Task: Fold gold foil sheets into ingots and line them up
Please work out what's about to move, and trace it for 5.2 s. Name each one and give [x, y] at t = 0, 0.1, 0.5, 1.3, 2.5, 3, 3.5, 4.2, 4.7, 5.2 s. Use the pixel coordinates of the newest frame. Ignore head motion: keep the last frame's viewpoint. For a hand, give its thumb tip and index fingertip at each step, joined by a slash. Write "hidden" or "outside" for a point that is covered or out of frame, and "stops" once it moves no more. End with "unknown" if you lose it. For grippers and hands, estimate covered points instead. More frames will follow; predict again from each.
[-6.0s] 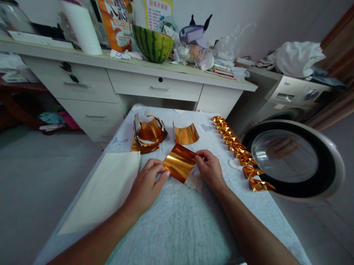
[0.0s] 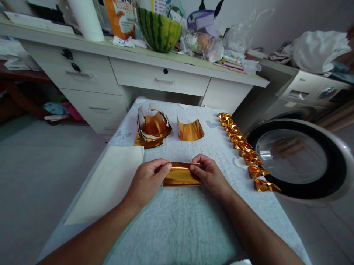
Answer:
left hand: [172, 164]/[174, 170] [171, 164]/[173, 171] [171, 167]/[171, 172] [167, 167]/[169, 160] [173, 178]/[177, 170] [172, 183]/[177, 170] [170, 185]/[177, 170] stops
right hand: [190, 167]/[194, 166] [189, 167]/[194, 167] [188, 168]/[191, 160] [190, 165]/[191, 154] [182, 173]/[184, 167] [176, 177]/[184, 167] [174, 182]/[184, 168] [196, 178]/[198, 157] [181, 182]/[189, 151] [185, 184]/[190, 150]

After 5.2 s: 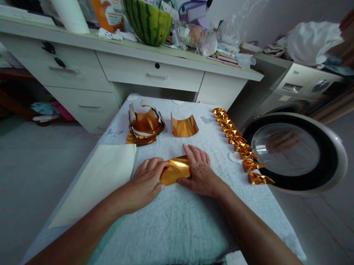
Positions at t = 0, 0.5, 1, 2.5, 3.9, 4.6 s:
left hand: [161, 182]/[171, 168] [160, 183]/[171, 168] [167, 187]/[170, 178] [163, 170]/[160, 177] [160, 169]/[158, 174] [160, 170]/[163, 175]
right hand: [179, 180]/[183, 146] [198, 169]/[192, 147] [186, 179]/[184, 174] [185, 167]/[188, 172] [185, 167]/[188, 172] [183, 168]/[178, 174]

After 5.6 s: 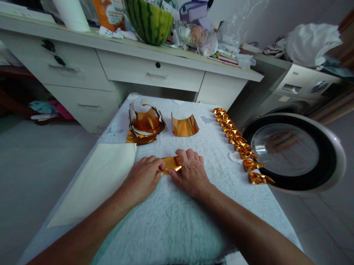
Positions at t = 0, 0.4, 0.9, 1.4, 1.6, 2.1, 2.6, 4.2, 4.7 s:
left hand: [160, 172]/[163, 173] [160, 173]/[163, 173] [160, 171]/[163, 173] [165, 172]/[162, 173] [162, 171]/[163, 172] [156, 172]/[163, 173] [158, 172]/[160, 164] [160, 161]/[159, 154] [172, 169]/[173, 165]
right hand: [170, 170]/[175, 154] [183, 168]/[189, 148] [187, 166]/[183, 159] [179, 171]/[176, 173] [180, 171]/[176, 172] [191, 168]/[189, 154] [193, 169]/[186, 159] unknown

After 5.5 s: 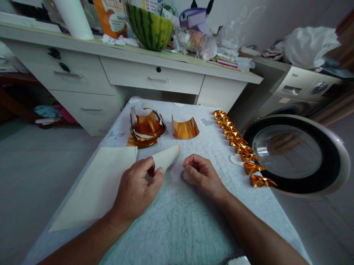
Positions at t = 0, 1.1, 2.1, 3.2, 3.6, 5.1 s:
gold foil sheet with white backing: [163, 160] [174, 176] [174, 176] [174, 169] stops
left hand: [162, 169]/[155, 179] [162, 175]/[164, 176] [180, 199]/[181, 175] [168, 176]/[167, 179] stops
right hand: [184, 168]/[183, 167] [186, 168]/[184, 170] [192, 182]/[187, 182] [186, 171]/[188, 171] [183, 170]/[187, 166] [185, 172]/[184, 167]

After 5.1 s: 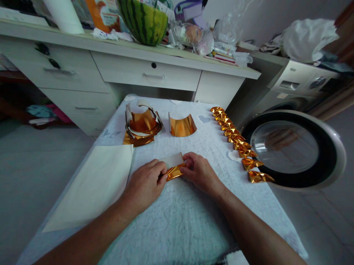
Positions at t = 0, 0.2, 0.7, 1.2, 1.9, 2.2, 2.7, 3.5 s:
gold foil sheet with white backing: [173, 166] [172, 167] [169, 165] [172, 158] [172, 158] [172, 158] [171, 157] [166, 162]
left hand: [163, 175]/[164, 178] [163, 175]/[164, 179] [164, 169]/[155, 147] [168, 164]/[165, 155] [166, 164]/[168, 159] [167, 164]/[168, 159] [166, 164]/[168, 156] [165, 167]/[164, 160]
right hand: [182, 169]/[182, 165] [182, 168]/[184, 168] [183, 164]/[186, 164] [187, 158]/[191, 157] [184, 160]/[189, 165] [183, 161]/[188, 164] [184, 159]/[187, 166] [179, 165]/[180, 169]

